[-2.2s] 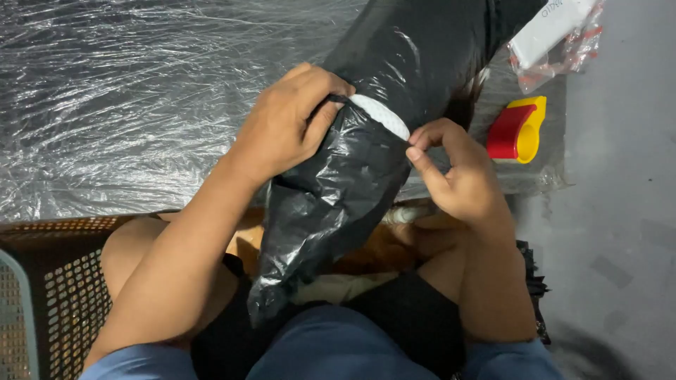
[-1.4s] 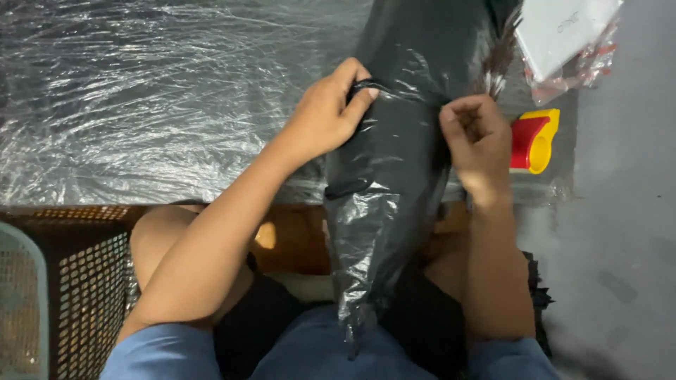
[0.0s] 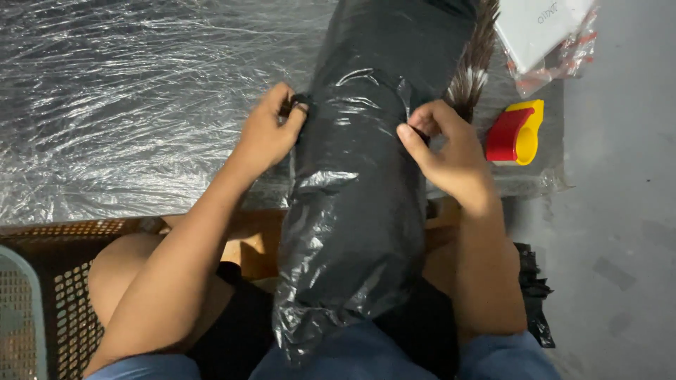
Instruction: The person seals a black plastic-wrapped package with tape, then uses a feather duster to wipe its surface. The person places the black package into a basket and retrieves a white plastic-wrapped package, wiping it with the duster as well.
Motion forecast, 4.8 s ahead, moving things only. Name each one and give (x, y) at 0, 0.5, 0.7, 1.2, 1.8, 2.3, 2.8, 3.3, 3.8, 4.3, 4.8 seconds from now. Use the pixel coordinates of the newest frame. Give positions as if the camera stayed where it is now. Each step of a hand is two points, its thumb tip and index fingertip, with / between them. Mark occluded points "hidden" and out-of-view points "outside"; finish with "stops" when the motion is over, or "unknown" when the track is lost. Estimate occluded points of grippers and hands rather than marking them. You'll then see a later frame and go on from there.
black plastic-wrapped package: (364, 132) (341, 131) (330, 125) (288, 131) (277, 130) (323, 131) (322, 117) (317, 120) (317, 119) (317, 118) (305, 119)
left hand: (303, 107)/(295, 109) (298, 129)/(293, 130) (260, 146)/(260, 144) (274, 122)/(267, 99) (242, 88)/(240, 79) (275, 120)/(260, 109) (337, 176)/(332, 159) (337, 177)/(329, 173) (332, 172)/(322, 167) (321, 160)/(315, 161) (304, 134)/(296, 133)
right hand: (400, 124)/(412, 127) (453, 106)/(419, 107) (406, 127)/(400, 101) (346, 169)/(355, 148) (337, 158)/(341, 150) (378, 161)/(365, 143) (371, 175)/(376, 161) (369, 176)/(377, 168) (372, 172)/(381, 166) (370, 155)/(372, 150) (344, 123)/(346, 118)

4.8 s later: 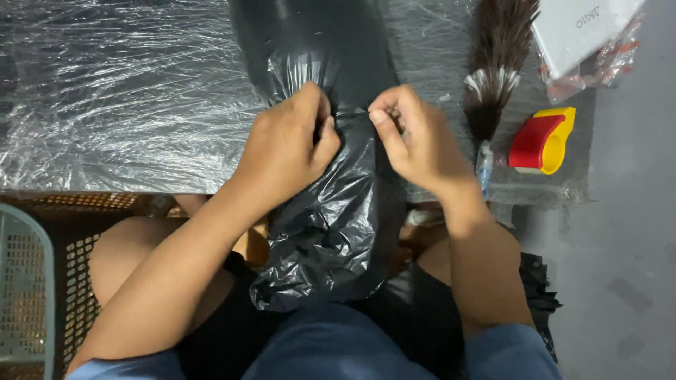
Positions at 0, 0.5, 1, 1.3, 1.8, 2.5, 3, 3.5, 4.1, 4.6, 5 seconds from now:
black plastic-wrapped package: (333, 106) (328, 106) (323, 114) (318, 114) (311, 114) (311, 115) (307, 118) (307, 120) (300, 115) stops
left hand: (330, 121)/(323, 119) (327, 118)/(305, 121) (322, 127)/(296, 121) (343, 148)/(336, 135) (330, 164)/(323, 150) (334, 153)/(321, 149) (326, 166)/(318, 152) (322, 134)/(319, 146) (308, 126)/(320, 140) (325, 115)/(313, 113) (314, 119)/(302, 112)
right hand: (372, 113)/(375, 108) (412, 117)/(415, 108) (386, 151)/(392, 141) (382, 155)/(394, 141) (369, 158)/(366, 148) (365, 161)/(365, 152) (360, 168)/(360, 157) (368, 148)/(371, 143) (368, 130)/(368, 128) (364, 109)/(360, 103) (380, 115)/(372, 100)

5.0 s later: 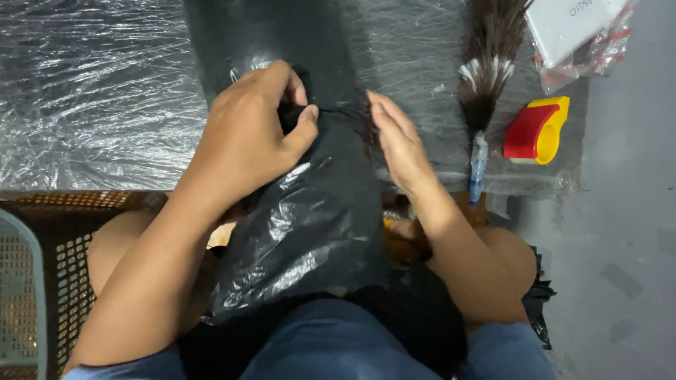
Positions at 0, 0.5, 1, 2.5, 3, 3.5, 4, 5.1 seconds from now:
black plastic-wrapped package: (294, 111) (309, 120) (304, 119) (302, 116) (305, 116) (306, 117) (301, 116) (342, 104)
left hand: (309, 113)/(297, 105) (276, 149)/(266, 139) (316, 151)/(306, 136) (312, 151)/(322, 144) (330, 128)/(318, 142) (326, 126)/(319, 125) (304, 123)/(290, 128) (310, 125)/(300, 110)
right hand: (376, 108)/(367, 93) (388, 125)/(391, 120) (378, 129)/(369, 131) (357, 154)/(349, 130) (363, 137)/(364, 132) (366, 136)/(380, 138) (365, 133)/(375, 133) (413, 101)/(412, 100)

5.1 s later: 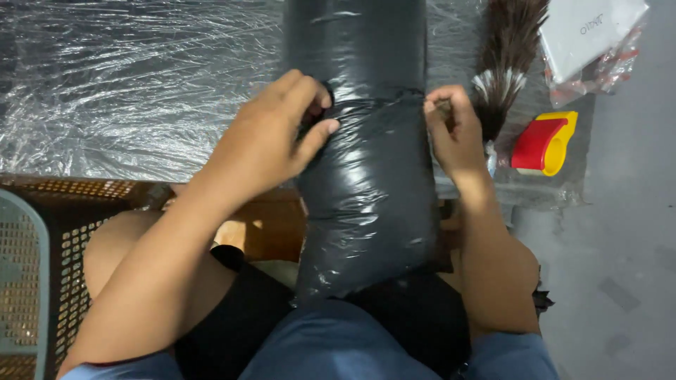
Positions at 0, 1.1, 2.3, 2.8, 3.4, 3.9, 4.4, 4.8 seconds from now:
black plastic-wrapped package: (361, 106) (396, 111) (408, 115) (417, 117) (415, 120) (403, 126) stops
left hand: (332, 124)/(323, 109) (378, 139)/(370, 136) (372, 141)/(359, 126) (389, 135)/(385, 136) (391, 117)/(383, 119) (405, 148)/(400, 140) (389, 153)/(382, 151) (386, 153)/(381, 162)
right hand: (429, 106)/(428, 106) (473, 96)/(475, 92) (472, 107)/(473, 82) (460, 112)/(461, 102) (456, 129)/(463, 111) (451, 140)/(451, 140) (431, 147)/(431, 147) (457, 139)/(443, 150)

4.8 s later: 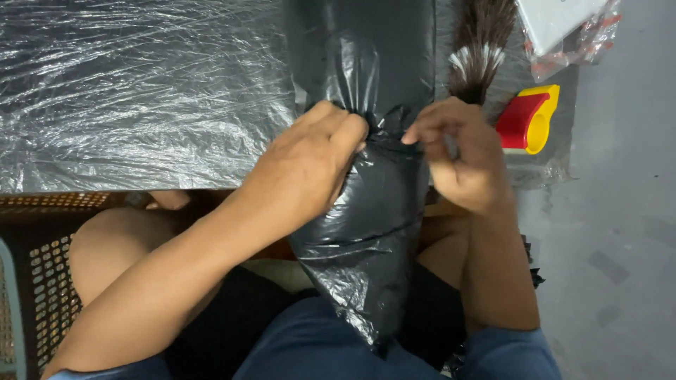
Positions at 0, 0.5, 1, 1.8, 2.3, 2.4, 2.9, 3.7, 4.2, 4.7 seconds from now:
black plastic-wrapped package: (364, 118) (364, 119) (373, 120) (353, 116) (354, 114) (354, 115) (362, 116) (370, 113) (373, 116) (404, 127)
left hand: (352, 147)/(347, 157) (372, 152)/(370, 141) (391, 121)/(386, 103) (358, 118)/(348, 117) (353, 116)/(346, 115) (352, 112)/(344, 114) (317, 133)/(314, 124) (330, 86)/(320, 89) (339, 82)/(309, 64) (337, 10)/(293, 58)
right hand: (426, 127)/(414, 139) (398, 142)/(406, 144) (415, 102)/(422, 101) (428, 133)/(425, 132) (415, 129)/(423, 125) (412, 130)/(421, 124) (425, 121)/(431, 122) (438, 100)/(441, 102) (438, 93)/(451, 83) (493, 47)/(421, 66)

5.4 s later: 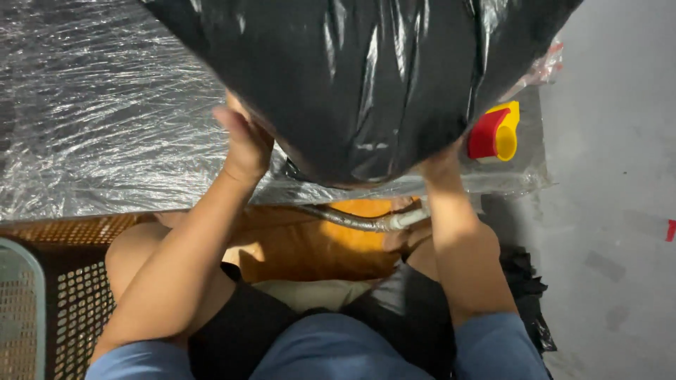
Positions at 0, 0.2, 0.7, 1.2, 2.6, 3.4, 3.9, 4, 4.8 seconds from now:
black plastic-wrapped package: (364, 95) (373, 86) (389, 79) (382, 79) (339, 80) (327, 60) (293, 63) (291, 66) (303, 78)
brown feather duster: (431, 79) (431, 79) (431, 79) (431, 79) (431, 79) (431, 79) (444, 84) (448, 70) (317, 70)
left hand: (216, 115)/(252, 44) (320, 186)/(260, 51) (350, 147)/(292, 26) (355, 151)/(290, 33) (312, 71)/(265, 28) (316, 88)/(272, 36) (273, 105)/(234, 41) (272, 111)/(232, 47) (306, 122)/(255, 57)
right hand: (446, 74)/(415, 79) (452, 89)/(424, 89) (474, 106)/(452, 101) (478, 83)/(459, 76) (358, 111)/(406, 52) (382, 129)/(372, 107) (442, 144)/(451, 134) (444, 128)/(448, 124) (366, 157)/(366, 128)

